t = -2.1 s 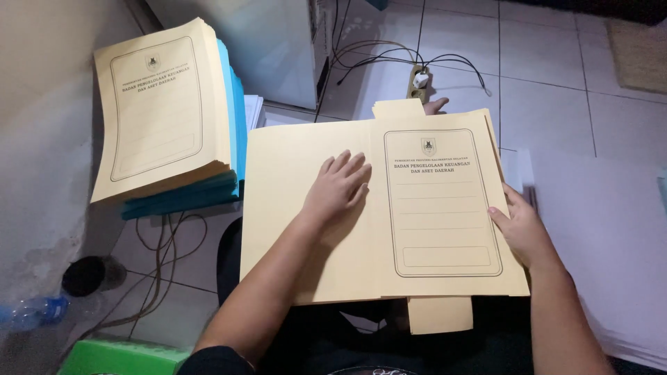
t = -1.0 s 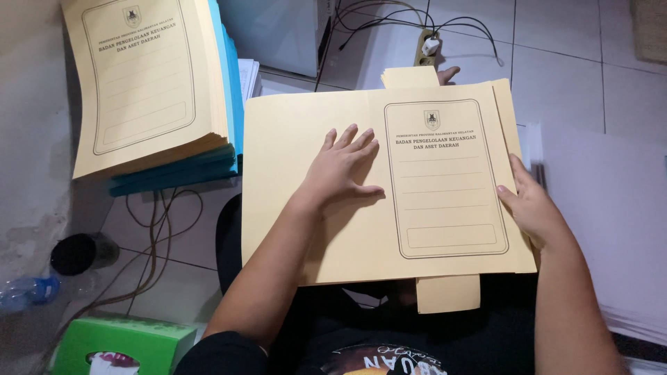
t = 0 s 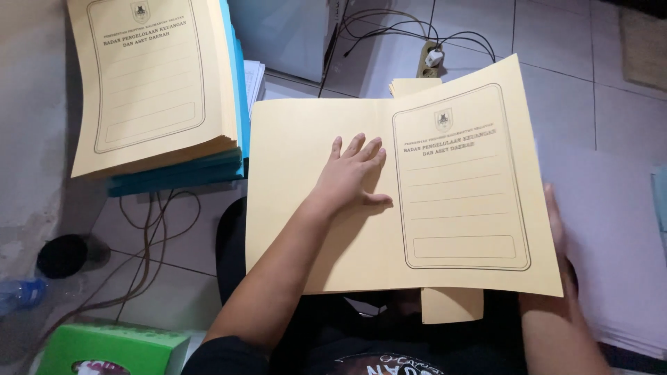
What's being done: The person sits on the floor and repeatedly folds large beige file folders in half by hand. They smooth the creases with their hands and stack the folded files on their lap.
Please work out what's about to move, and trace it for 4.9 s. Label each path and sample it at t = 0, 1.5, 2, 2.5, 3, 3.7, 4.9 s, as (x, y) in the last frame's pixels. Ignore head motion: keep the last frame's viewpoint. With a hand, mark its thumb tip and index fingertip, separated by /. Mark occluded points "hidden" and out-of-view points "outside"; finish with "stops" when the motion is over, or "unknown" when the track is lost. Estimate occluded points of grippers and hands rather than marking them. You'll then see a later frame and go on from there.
beige printed file folder: (456, 187) (398, 200) (386, 207) (380, 201) (379, 199) (381, 199) (386, 200)
left hand: (389, 205)/(382, 154) (396, 140)/(388, 114) (397, 141)/(390, 116) (407, 144)/(391, 113) (406, 143)/(381, 113) (409, 143)/(387, 111) (413, 146)/(401, 120)
right hand: (545, 183)/(497, 176) (387, 225)/(389, 195) (470, 224)/(489, 198) (469, 127)/(477, 104) (485, 201)/(492, 172) (467, 125)/(473, 102) (420, 194)/(429, 159)

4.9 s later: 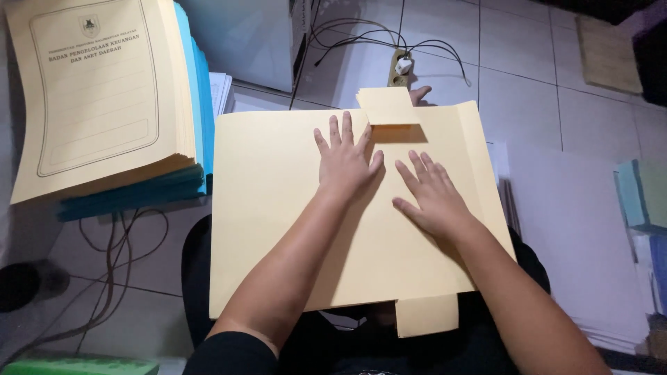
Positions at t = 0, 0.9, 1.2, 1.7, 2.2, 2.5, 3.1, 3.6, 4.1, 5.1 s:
beige printed file folder: (356, 208) (360, 207) (353, 206) (351, 206) (362, 206) (354, 205) (345, 208) (354, 211) (361, 210) (344, 201)
left hand: (380, 153)/(368, 127) (364, 145)/(352, 118) (365, 145)/(352, 118) (366, 146)/(348, 120) (360, 141)/(347, 117) (358, 140)/(346, 116) (362, 146)/(354, 120) (359, 145)/(354, 117) (355, 143)/(345, 118) (359, 128)/(344, 105)
right hand: (389, 201)/(397, 165) (373, 108)/(386, 88) (441, 156)/(461, 137) (448, 221)/(471, 194) (357, 131)/(365, 104) (423, 117)/(443, 99) (457, 245)/(461, 214) (418, 115)/(438, 95) (398, 119)/(418, 90) (434, 173)/(456, 152)

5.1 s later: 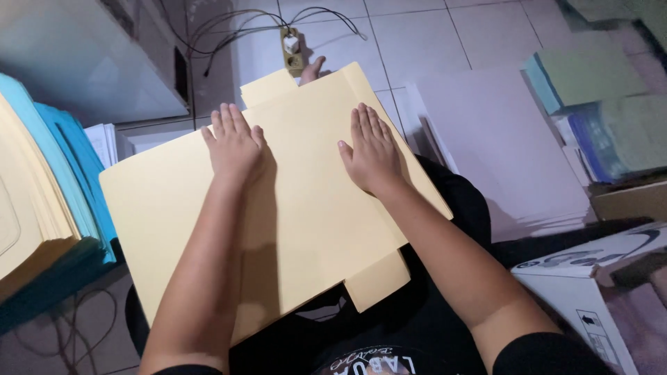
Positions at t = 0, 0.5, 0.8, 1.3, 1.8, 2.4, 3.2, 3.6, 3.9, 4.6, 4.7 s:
beige printed file folder: (271, 203) (279, 200) (280, 229) (205, 222) (235, 223) (243, 252) (239, 226) (202, 282) (118, 343) (112, 337) (114, 315)
beige printed file folder: (12, 198) (12, 198) (12, 198) (12, 198) (12, 198) (12, 198) (12, 198) (12, 198) (12, 198) outside (53, 216)
left hand: (256, 127)/(234, 109) (266, 164)/(247, 140) (257, 167)/(242, 144) (255, 166)/(242, 142) (252, 164)/(239, 141) (266, 169)/(255, 144) (252, 138)/(229, 119) (285, 256)/(291, 233) (69, 228)/(26, 204) (26, 230)/(32, 229) (122, 250)/(126, 249)
right hand: (340, 143)/(356, 114) (339, 145)/(354, 114) (313, 191)/(324, 151) (252, 139)/(261, 106) (334, 113)/(354, 87) (374, 283)/(335, 206) (355, 197)/(376, 162) (276, 221)/(274, 182) (204, 241)/(205, 198) (204, 240)/(202, 201) (219, 223)/(209, 210)

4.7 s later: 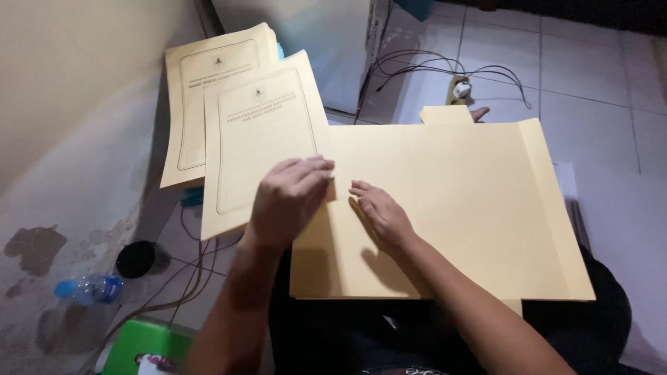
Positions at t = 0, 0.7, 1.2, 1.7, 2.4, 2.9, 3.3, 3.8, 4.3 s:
beige printed file folder: (266, 144) (488, 207) (484, 210) (480, 210) (479, 211) (479, 212) (484, 203) (424, 209) (424, 214)
left hand: (330, 181)/(331, 182) (418, 179)/(418, 170) (424, 203)/(418, 166) (421, 214)/(415, 165) (418, 217)/(414, 166) (419, 219)/(413, 170) (423, 215)/(415, 168) (306, 168)/(330, 102) (423, 154)/(415, 138)
right hand: (366, 200)/(358, 188) (541, 226)/(542, 191) (536, 228)/(545, 196) (533, 231)/(541, 197) (534, 232)/(544, 199) (533, 227)/(546, 199) (508, 207)/(486, 193) (409, 254)/(411, 214) (414, 249)/(415, 213)

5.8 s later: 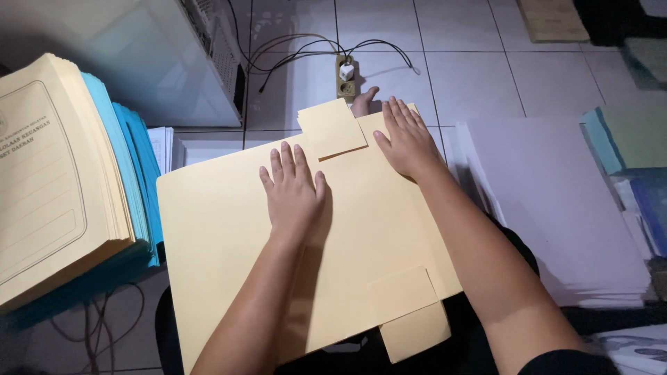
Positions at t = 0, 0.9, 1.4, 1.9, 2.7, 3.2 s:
beige printed file folder: (318, 250) (320, 237) (329, 237) (335, 234) (316, 241) (323, 239)
left hand: (319, 174)/(297, 149) (322, 174)/(298, 150) (324, 174)/(312, 147) (312, 173)/(299, 148) (313, 173)/(298, 148) (317, 169)/(301, 143)
right hand: (373, 132)/(385, 106) (411, 316)/(405, 234) (334, 173)/(335, 142) (305, 146)/(317, 131) (431, 252)/(445, 215) (352, 171)/(370, 133)

